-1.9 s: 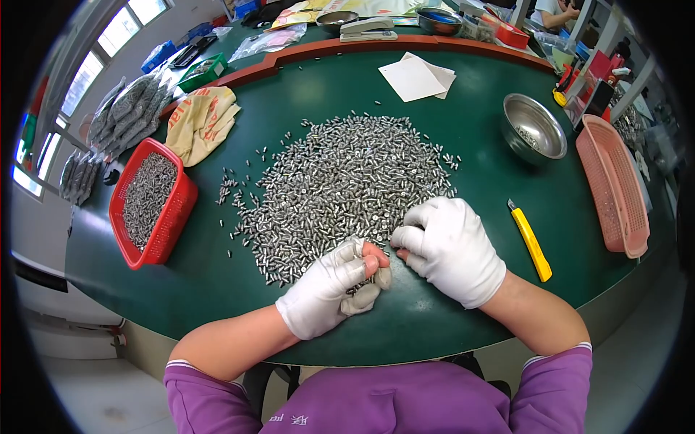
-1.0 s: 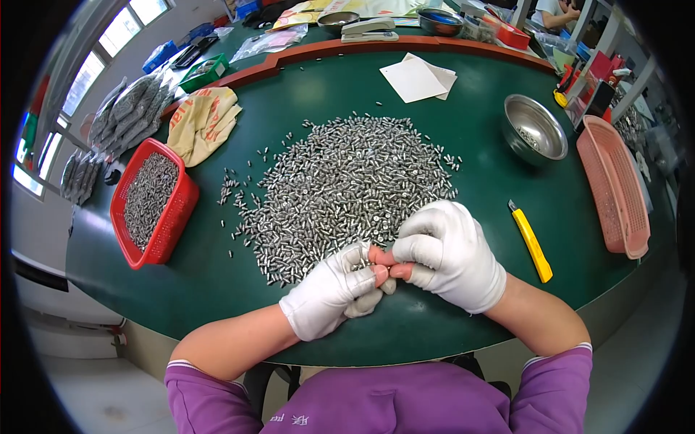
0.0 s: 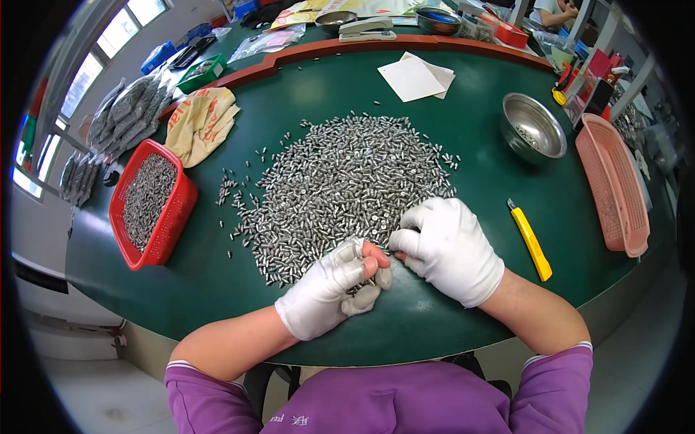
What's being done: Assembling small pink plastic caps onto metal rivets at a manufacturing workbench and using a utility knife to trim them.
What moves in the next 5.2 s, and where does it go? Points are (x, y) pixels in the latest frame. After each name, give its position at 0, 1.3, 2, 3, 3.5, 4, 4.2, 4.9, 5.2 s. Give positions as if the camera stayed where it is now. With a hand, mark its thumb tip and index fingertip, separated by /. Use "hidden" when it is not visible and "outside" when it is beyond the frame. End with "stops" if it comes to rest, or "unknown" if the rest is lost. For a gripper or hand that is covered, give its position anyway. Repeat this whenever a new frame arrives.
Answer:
right hand: (403, 253)/(405, 244) (397, 259)/(402, 246) (426, 237)/(429, 229) (404, 250)/(407, 241) (404, 259)/(406, 249) (407, 254)/(403, 242) (413, 240)/(411, 229) (407, 251)/(405, 242) (404, 259)/(398, 248)

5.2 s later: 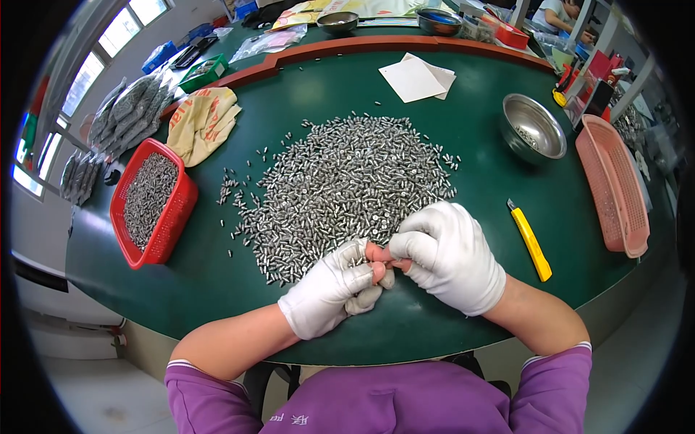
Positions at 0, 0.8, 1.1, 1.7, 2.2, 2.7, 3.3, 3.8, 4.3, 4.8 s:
left hand: (379, 265)/(384, 263) (367, 253)/(380, 264) (367, 260)/(380, 263) (374, 262)/(382, 260) (375, 261)/(383, 265) (370, 256)/(385, 263) (381, 267)/(385, 267) stops
right hand: (404, 259)/(397, 247) (423, 238)/(425, 233) (423, 251)/(426, 241) (404, 256)/(403, 245) (418, 236)/(413, 228) (415, 254)/(418, 243) (401, 262)/(398, 248) (402, 258)/(402, 246) (396, 266)/(397, 258) (411, 241)/(411, 232)

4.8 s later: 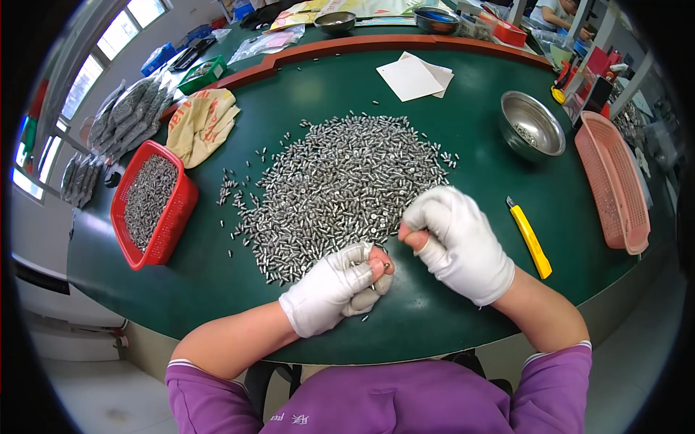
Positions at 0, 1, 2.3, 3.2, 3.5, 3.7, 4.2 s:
handful of small metal rivets: (359, 294) (346, 265) hidden hidden hidden hidden hidden
left hand: (379, 264)/(387, 267) (353, 228)/(362, 236) (360, 306)/(367, 226) (400, 284)/(395, 277) (393, 269)/(392, 276) (390, 269)/(394, 277) (387, 265)/(398, 270)
right hand: (410, 239)/(410, 229) (449, 181)/(459, 175) (436, 243)/(438, 238) (405, 280)/(404, 264) (412, 258)/(409, 245) (409, 270)/(405, 258) (423, 241)/(421, 232)

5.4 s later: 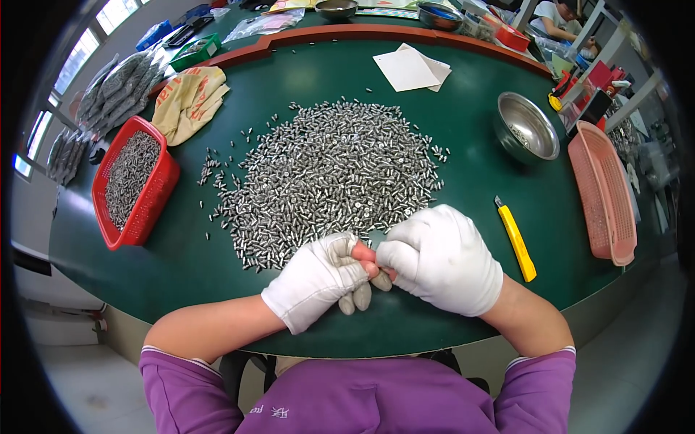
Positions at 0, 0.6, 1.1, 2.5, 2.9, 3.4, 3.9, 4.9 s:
left hand: (377, 264)/(373, 271) (363, 257)/(372, 254) (377, 262)/(379, 259) (375, 262)/(382, 257) (373, 256)/(379, 259) (367, 249)/(376, 250) (374, 255)/(377, 256) (368, 249)/(377, 258)
right hand: (393, 268)/(389, 257) (404, 246)/(403, 239) (384, 259)/(383, 250) (387, 260)/(387, 250) (405, 230)/(405, 222) (397, 240)/(400, 232) (389, 245)/(385, 234) (394, 247)/(395, 233)

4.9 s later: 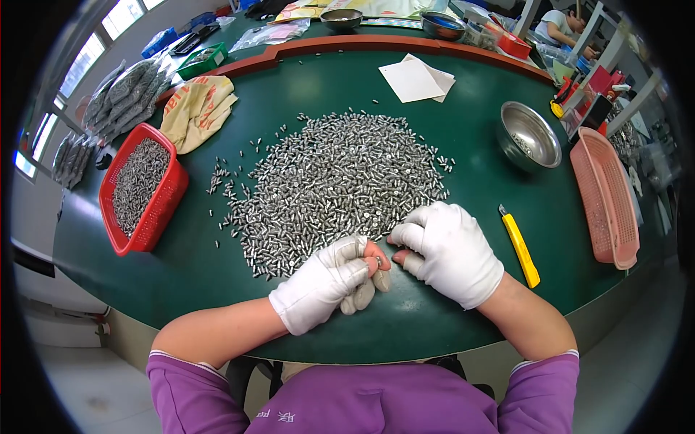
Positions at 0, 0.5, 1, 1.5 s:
right hand: (401, 255)/(403, 241) (413, 246)/(416, 236) (396, 265)/(398, 253) (398, 266)/(398, 253)

